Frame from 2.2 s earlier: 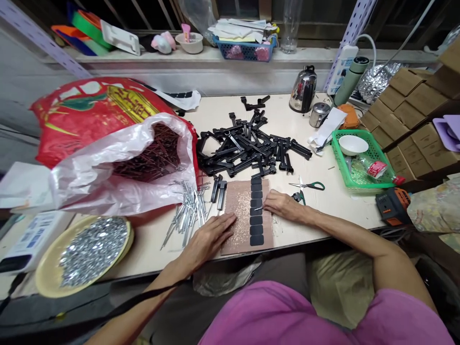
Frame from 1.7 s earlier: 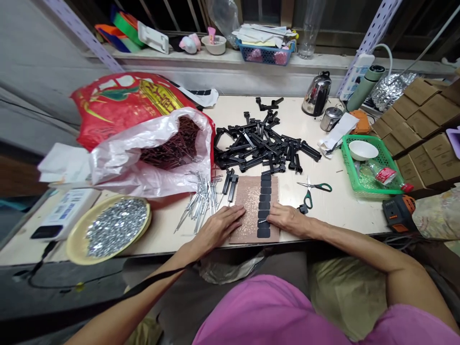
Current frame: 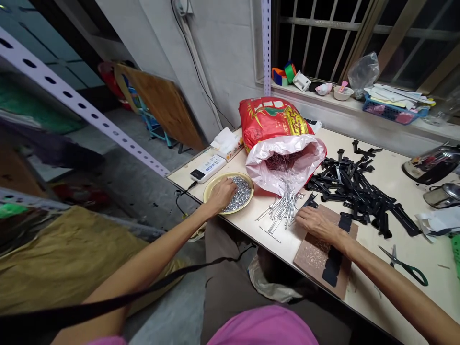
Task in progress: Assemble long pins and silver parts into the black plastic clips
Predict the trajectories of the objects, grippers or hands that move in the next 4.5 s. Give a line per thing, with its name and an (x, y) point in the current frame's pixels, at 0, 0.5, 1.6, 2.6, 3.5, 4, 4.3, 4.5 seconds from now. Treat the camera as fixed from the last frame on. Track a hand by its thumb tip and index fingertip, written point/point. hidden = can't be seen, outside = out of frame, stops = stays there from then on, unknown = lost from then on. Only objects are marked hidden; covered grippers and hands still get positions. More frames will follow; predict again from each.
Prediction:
black plastic clip: (313, 205) hidden hidden (320, 232) (329, 242) hidden hidden hidden
long metal pin: hidden (286, 202) (251, 190) (283, 206) (294, 216) (300, 221) (300, 218) (300, 216)
left hand: (236, 189)/(235, 193) (236, 188)/(237, 191) (251, 188)/(246, 189) (285, 207)/(278, 204) (297, 215)/(289, 213) (301, 220)/(290, 224) (299, 216)/(290, 223) (301, 215)/(292, 222)
right hand: (299, 219)/(296, 225) (290, 207)/(283, 205) (256, 198)/(247, 191) (285, 208)/(282, 211) (294, 217)/(293, 223) (298, 220)/(298, 228) (302, 222)/(299, 228) (301, 220)/(299, 224)

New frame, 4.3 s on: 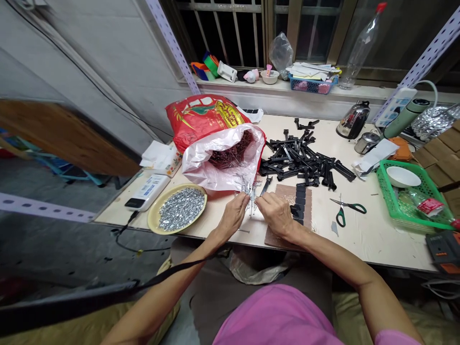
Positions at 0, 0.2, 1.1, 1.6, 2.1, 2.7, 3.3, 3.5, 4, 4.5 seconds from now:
black plastic clip: hidden hidden hidden hidden (340, 199) (332, 228) (332, 226) (330, 249) hidden hidden
long metal pin: (253, 199) (254, 198) (254, 199) (268, 198) (306, 193) (296, 239) (295, 236) hidden hidden hidden
left hand: (251, 197)/(244, 207) (252, 196)/(246, 206) (253, 194)/(248, 204) (257, 194)/(261, 203) (279, 233)/(285, 213) (278, 232)/(283, 211) (278, 232)/(283, 211) (279, 232)/(284, 211) (225, 207)/(229, 195) (183, 205)/(187, 206)
right hand: (258, 202)/(257, 208) (257, 201)/(257, 205) (256, 201)/(257, 201) (274, 200)/(271, 200) (308, 196)/(308, 200) (303, 224)/(303, 231) (302, 229)/(301, 235) (293, 265)/(296, 269) (262, 271)/(264, 272) (261, 198)/(260, 202)

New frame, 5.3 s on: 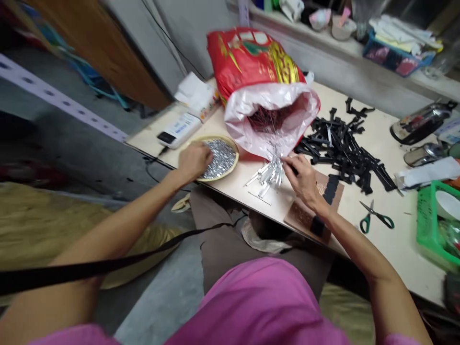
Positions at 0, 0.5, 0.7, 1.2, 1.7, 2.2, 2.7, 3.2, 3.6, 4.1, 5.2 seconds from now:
black plastic clip: hidden hidden hidden hidden hidden hidden hidden hidden hidden (375, 210) (366, 228)
long metal pin: (280, 159) (244, 156) (224, 150) (243, 155) (256, 157) (279, 160) (278, 162) (290, 175) (316, 188) (336, 191) (319, 221)
right hand: (285, 163)/(277, 159) (250, 161)/(243, 159) (233, 160)/(223, 155) (252, 163)/(239, 154) (264, 168)/(254, 160) (278, 168)/(275, 168) (276, 168)/(281, 167) (294, 177)/(288, 182) (321, 191)/(315, 192) (342, 190)/(339, 194) (328, 219)/(323, 222)

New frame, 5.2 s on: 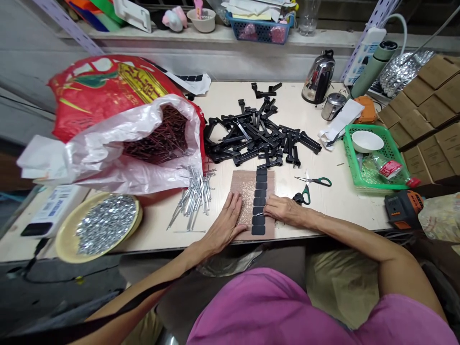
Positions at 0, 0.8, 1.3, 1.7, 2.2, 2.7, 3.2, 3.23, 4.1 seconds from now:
bunch of black plastic clips: hidden hidden hidden hidden (189, 161) (198, 165) (197, 167) (199, 167) (201, 171)
left hand: (244, 223)/(242, 199) (182, 225)/(184, 227) (175, 228)/(178, 236) (180, 205)/(187, 210) (198, 157)/(210, 164) (201, 157)/(217, 160) (204, 160)/(217, 159) (204, 161)/(217, 159) (208, 173)/(201, 159)
right hand: (263, 210)/(267, 213) (245, 236)/(240, 244) (216, 193)/(215, 195) (233, 150)/(233, 151) (226, 146)/(228, 149) (214, 162)/(216, 166) (225, 159)/(227, 161) (222, 163)/(223, 165) (210, 162)/(213, 167)

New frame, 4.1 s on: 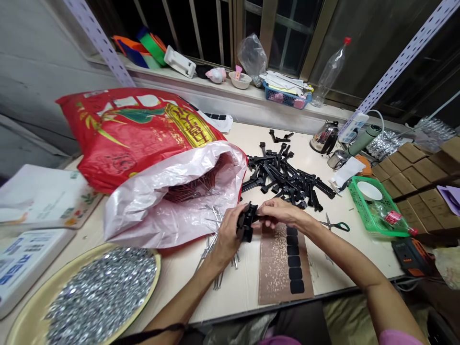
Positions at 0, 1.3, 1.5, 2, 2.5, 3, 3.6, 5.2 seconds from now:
bunch of black plastic clips: (247, 221) (178, 235) (179, 255) (193, 256) (208, 252) (194, 251) (205, 250) (206, 239)
left hand: (256, 224)/(247, 208) (213, 238)/(205, 229) (211, 259)/(205, 244) (215, 259)/(209, 250) (226, 254)/(221, 250) (219, 253)/(216, 246) (221, 253)/(214, 250) (227, 248)/(221, 237)
right hand: (254, 211)/(259, 217) (235, 238)/(241, 245) (236, 248)/(239, 251) (253, 226)/(253, 229) (224, 248)/(228, 248) (241, 229)/(246, 237) (244, 222)/(243, 227) (262, 220)/(257, 220)

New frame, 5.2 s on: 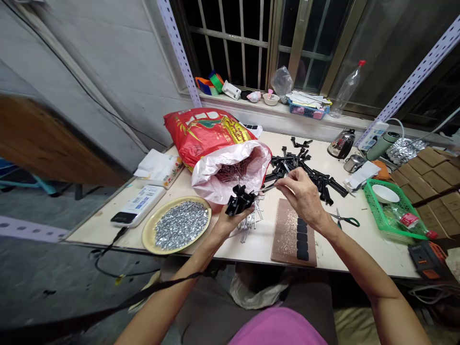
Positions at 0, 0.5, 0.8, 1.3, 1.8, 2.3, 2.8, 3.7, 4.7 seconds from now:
bunch of black plastic clips: (240, 200) (238, 202) (236, 203) (239, 200) (250, 200) (242, 198) (241, 192) (252, 194) (265, 188)
right hand: (278, 184)/(274, 187) (268, 185)/(264, 184) (257, 209)/(260, 211) (269, 190)/(265, 178) (251, 187)/(249, 186) (266, 200)/(267, 204) (273, 187)/(272, 175) (259, 186)/(260, 183) (263, 193)/(266, 188)

